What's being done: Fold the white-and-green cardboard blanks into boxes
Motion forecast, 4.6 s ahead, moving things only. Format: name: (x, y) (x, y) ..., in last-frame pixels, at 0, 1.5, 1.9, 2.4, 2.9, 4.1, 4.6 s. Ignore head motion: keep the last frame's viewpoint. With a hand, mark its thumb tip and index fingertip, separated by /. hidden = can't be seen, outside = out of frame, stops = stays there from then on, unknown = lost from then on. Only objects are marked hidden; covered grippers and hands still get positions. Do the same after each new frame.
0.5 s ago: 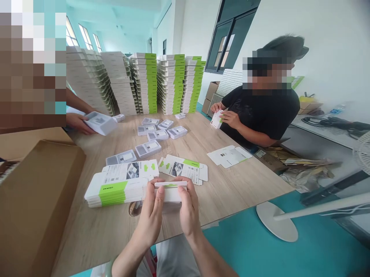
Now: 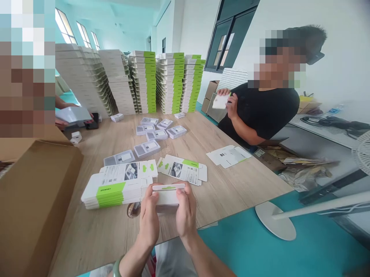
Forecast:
white-and-green cardboard box: (168, 195) (168, 194) (158, 195) (166, 204) (182, 148) stops
white-and-green cardboard box: (185, 169) (185, 169) (185, 169) (185, 169) (185, 169) (184, 177) (226, 188)
right hand: (178, 188)/(173, 191) (181, 183)/(171, 182) (178, 189)/(172, 180) (180, 194)/(173, 197) (193, 151)/(196, 149) (203, 186)/(195, 185) (235, 198)/(225, 190)

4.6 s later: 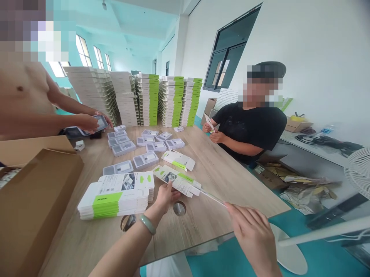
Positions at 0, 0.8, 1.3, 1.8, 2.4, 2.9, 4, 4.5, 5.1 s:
white-and-green cardboard box: (217, 200) (157, 247) (151, 261) (155, 235) (156, 229) (155, 246) (160, 265) (164, 274) (165, 275)
left hand: (175, 179)/(177, 183) (155, 241)/(162, 241) outside/(169, 252) (151, 220)/(156, 211) (148, 222)/(138, 204) (146, 240)/(149, 219) (145, 252)/(154, 236) (156, 254)/(161, 249) (158, 254)/(162, 252)
right hand: (228, 213)/(219, 205) (164, 213)/(166, 206) (155, 215)/(160, 208) (167, 205)/(160, 199) (166, 217)/(164, 201) (162, 235)/(161, 208) (167, 225)/(155, 215) (178, 249)/(157, 242) (169, 239)/(184, 239)

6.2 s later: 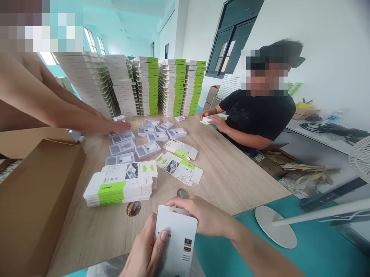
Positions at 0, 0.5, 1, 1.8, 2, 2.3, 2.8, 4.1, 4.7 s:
white-and-green cardboard box: (175, 244) (182, 250) (175, 244) (161, 199) (157, 199) (155, 199) (155, 196) (159, 191) (157, 191)
left hand: (165, 226)/(170, 229) (179, 242)/(190, 233) (170, 234)/(175, 238) (147, 206)/(158, 198) (145, 198)/(151, 193) (140, 197)/(141, 204) (141, 194)/(140, 200) (149, 189)/(154, 192) (146, 186)/(140, 188)
right hand: (177, 226)/(167, 213) (180, 231)/(192, 226) (187, 211)/(181, 229) (175, 189)/(164, 186) (168, 189)/(163, 191) (166, 190)/(170, 190) (169, 193)/(169, 193) (173, 182)/(175, 191) (171, 180)/(177, 187)

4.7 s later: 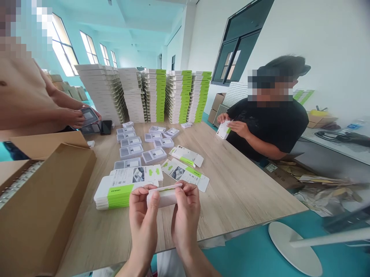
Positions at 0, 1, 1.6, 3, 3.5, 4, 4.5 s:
white-and-green cardboard box: (164, 196) (160, 194) (157, 194) (164, 200) (163, 203) (164, 197) (161, 197)
left hand: (154, 191)/(147, 192) (151, 201)/(151, 194) (145, 187)/(143, 187) (151, 192)/(154, 188) (147, 195)/(159, 199) (144, 190)/(152, 184) (149, 189)/(154, 185)
right hand: (178, 186)/(183, 194) (171, 184)/(171, 186) (167, 189)/(165, 192) (175, 192)/(167, 189) (175, 195)/(164, 197) (175, 190)/(169, 193) (170, 190)/(170, 197)

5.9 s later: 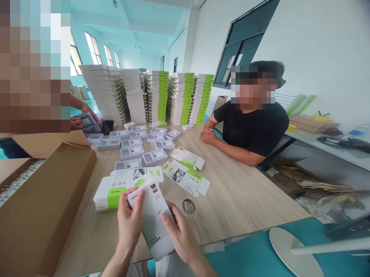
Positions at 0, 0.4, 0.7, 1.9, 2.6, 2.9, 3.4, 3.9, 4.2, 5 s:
white-and-green cardboard box: (153, 217) (157, 193) (159, 193) (171, 203) (179, 141) stops
white-and-green cardboard box blank: (186, 178) (186, 178) (186, 178) (186, 178) (186, 178) (187, 185) (181, 230) (152, 244) (144, 234) hidden
left hand: (143, 188)/(137, 191) (161, 200)/(137, 188) (164, 209)/(158, 205) (163, 213)/(164, 206) (162, 216)/(165, 218) (163, 217)/(167, 218) (179, 208)/(180, 203) (162, 219)/(168, 215) (150, 216)/(155, 208) (154, 242)/(177, 206)
right hand: (163, 211)/(157, 201) (169, 203)/(165, 198) (170, 205)/(166, 203) (177, 195)/(175, 191) (181, 193)/(184, 182) (191, 197)/(182, 185) (180, 190)/(176, 188) (163, 168)/(165, 164) (169, 167)/(168, 170) (159, 182)/(167, 181)

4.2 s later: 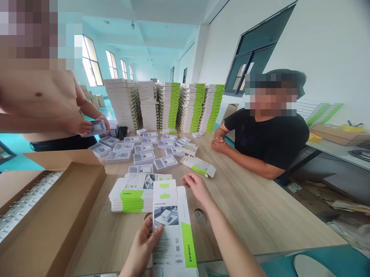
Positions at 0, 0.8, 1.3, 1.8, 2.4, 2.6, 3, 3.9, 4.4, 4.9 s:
white-and-green cardboard box blank: (172, 229) hidden hidden (189, 216) (184, 234) (184, 237) (188, 232) (179, 229) (199, 269) (212, 265)
left hand: (162, 222)/(165, 215) (169, 247)/(189, 214) (175, 243)/(185, 219) (173, 211)/(173, 213) (165, 232)/(158, 218) (165, 231)/(167, 230) (168, 229)/(172, 226) (172, 249)/(168, 247) (173, 274)/(178, 259) (179, 274)/(183, 258)
right hand: (180, 174)/(179, 177) (173, 188)/(179, 187) (185, 225)/(184, 208) (181, 215)/(171, 213) (180, 232)/(174, 228) (181, 230)/(177, 245) (192, 220)/(183, 212) (194, 243)/(182, 227) (190, 247)/(171, 230) (205, 256)/(180, 242)

